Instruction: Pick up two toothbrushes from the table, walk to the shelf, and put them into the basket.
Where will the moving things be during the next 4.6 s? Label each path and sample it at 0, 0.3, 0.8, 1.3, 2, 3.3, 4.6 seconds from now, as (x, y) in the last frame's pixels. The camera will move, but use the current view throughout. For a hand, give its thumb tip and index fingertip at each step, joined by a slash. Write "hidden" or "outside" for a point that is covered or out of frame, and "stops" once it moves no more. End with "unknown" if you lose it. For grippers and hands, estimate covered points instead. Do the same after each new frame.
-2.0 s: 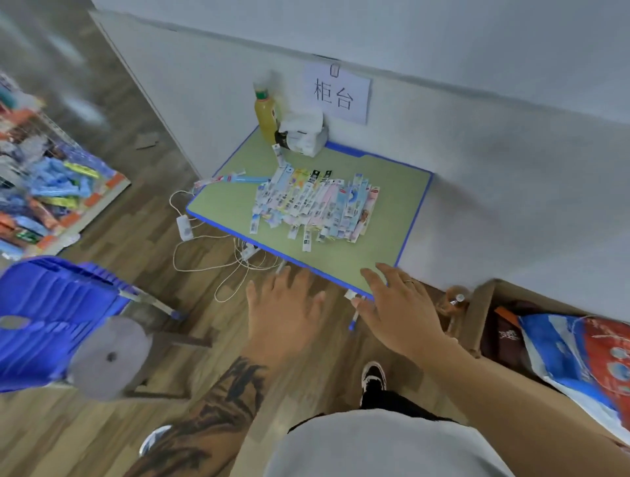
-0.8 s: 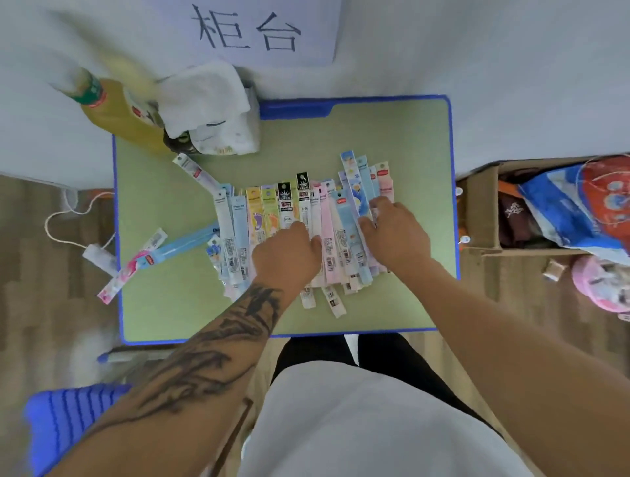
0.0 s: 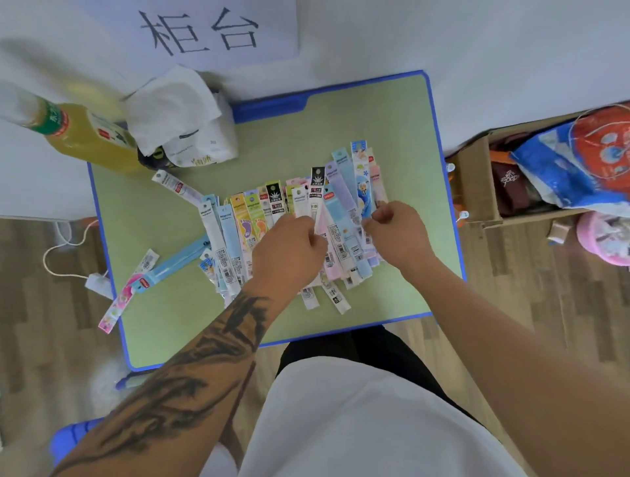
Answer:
white toothbrush pack with black top: (317, 208) (410, 247) outside outside outside hidden hidden
blue cartoon toothbrush pack: (363, 185) (457, 226) outside outside outside hidden hidden
left hand: (315, 231)/(307, 246) (417, 269)/(405, 265) outside outside outside unknown
right hand: (367, 220)/(372, 222) (448, 253)/(464, 255) outside outside outside unknown

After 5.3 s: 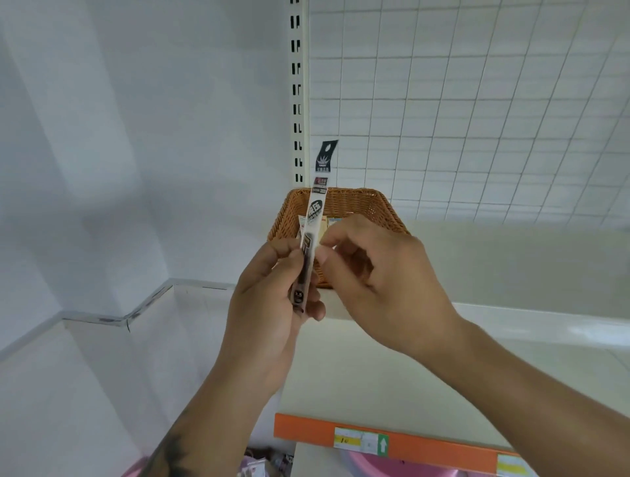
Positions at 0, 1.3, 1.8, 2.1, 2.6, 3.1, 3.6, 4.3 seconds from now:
white toothbrush pack with black top: (312, 226) (347, 238) (339, 241) hidden hidden hidden hidden hidden
left hand: (300, 256)/(318, 256) (301, 334)/(299, 288) (308, 354)/(296, 289) (327, 441)/(307, 362) outside unknown
right hand: (326, 248)/(328, 251) (362, 235)/(358, 239) (341, 250)/(354, 242) (354, 419)/(357, 349) outside unknown

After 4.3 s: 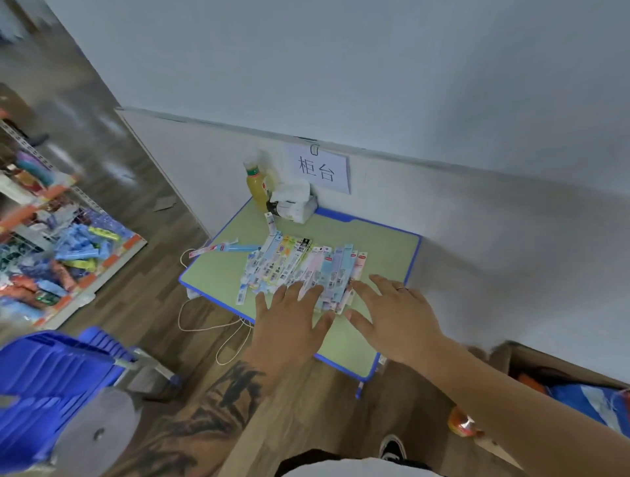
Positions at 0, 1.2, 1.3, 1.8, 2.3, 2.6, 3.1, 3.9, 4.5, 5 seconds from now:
white toothbrush pack with black top: (293, 261) (293, 261) (293, 261) (293, 261) (320, 267) (349, 325) outside hidden hidden hidden
light blue toothbrush pack with red logo: (323, 275) (323, 275) (323, 275) (323, 275) (332, 284) (365, 339) outside hidden hidden hidden
left hand: (332, 307)/(319, 279) (287, 259)/(280, 262) (290, 261)/(282, 263) (289, 264)/(284, 266) (306, 275)/(298, 274) (340, 330)/(336, 320) outside unknown
right hand: (346, 308)/(353, 277) (321, 277)/(329, 286) (321, 277)/(328, 286) (318, 277)/(320, 283) (327, 278)/(326, 285) (361, 333)/(362, 343) outside unknown

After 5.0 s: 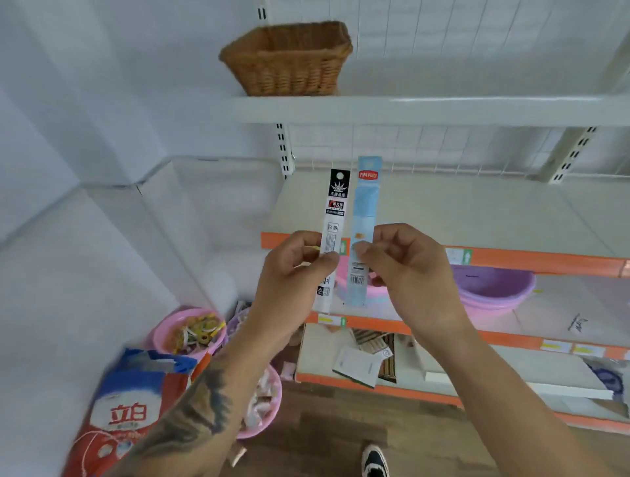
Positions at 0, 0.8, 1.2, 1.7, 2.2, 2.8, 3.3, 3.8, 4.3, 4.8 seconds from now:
white toothbrush pack with black top: (332, 240) (332, 82) (291, 48) (265, 28) (259, 48) (279, 49) outside (310, 42) (302, 41) hidden
light blue toothbrush pack with red logo: (362, 231) (353, 66) (319, 40) outside (316, 56) (298, 26) (298, 26) (298, 26) (298, 26) hidden
left hand: (335, 254)/(338, 245) (355, 87)/(363, 87) (320, 48)/(325, 60) (273, 16)/(290, 42) (261, 38)/(283, 64) (286, 61)/(294, 69) (283, 100)/(284, 89) (292, 164)/(277, 106) (294, 166)/(277, 107) (274, 258)/(247, 225)
right hand: (361, 245)/(362, 244) (367, 74)/(349, 86) (324, 43)/(318, 38) outside (325, 30)/(322, 34) (283, 84)/(284, 71) (305, 13)/outside (311, 41)/(303, 42) (319, 33)/(323, 41) (294, 240)/(281, 216)

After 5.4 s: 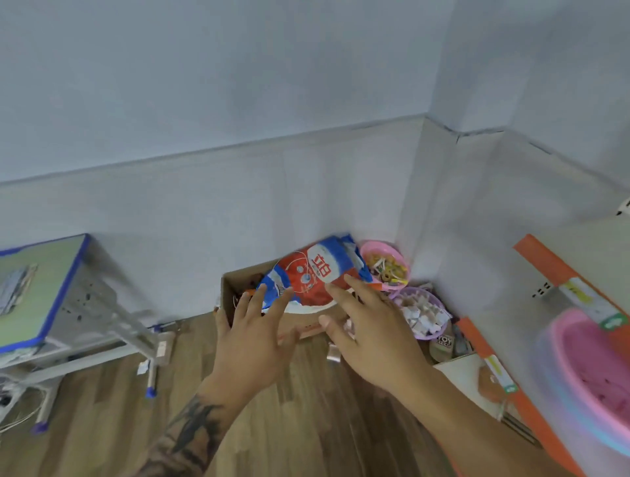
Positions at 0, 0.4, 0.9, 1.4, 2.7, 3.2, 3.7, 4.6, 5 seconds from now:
yellow toothbrush pack with purple footprint: hidden hidden hidden hidden outside outside outside outside (17, 370)
green toothbrush pack with orange footprint: hidden hidden hidden hidden outside outside outside outside (30, 415)
left hand: (301, 322)/(288, 283) (101, 384)/(94, 348) outside outside outside outside outside outside outside
right hand: (324, 313)/(328, 276) (93, 391)/(111, 347) outside outside outside outside outside outside outside

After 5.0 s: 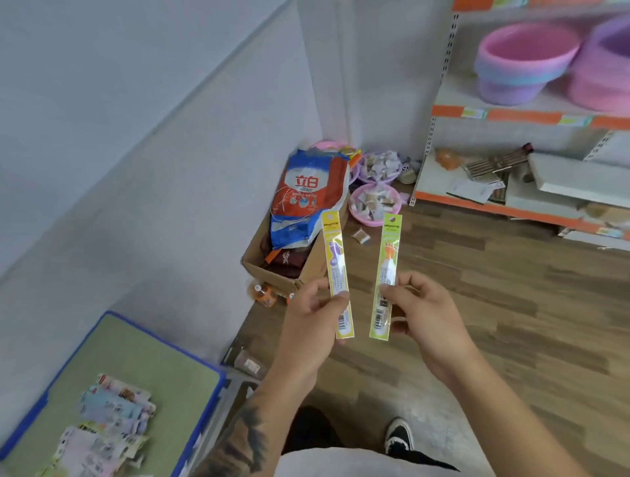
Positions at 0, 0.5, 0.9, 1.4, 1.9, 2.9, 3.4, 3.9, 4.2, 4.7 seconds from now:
yellow toothbrush pack with purple footprint: (338, 274) (408, 192) (417, 109) (448, 60) outside outside outside outside outside outside
green toothbrush pack with orange footprint: (385, 276) (439, 204) (437, 105) (472, 59) outside outside outside outside outside outside
left hand: (345, 292)/(346, 286) (411, 194)/(416, 191) (414, 105)/(417, 102) (447, 53)/(454, 46) outside outside outside outside outside outside
right hand: (381, 288)/(385, 294) (436, 201)/(433, 205) (432, 99)/(428, 105) (469, 53)/(466, 55) outside outside outside outside outside outside

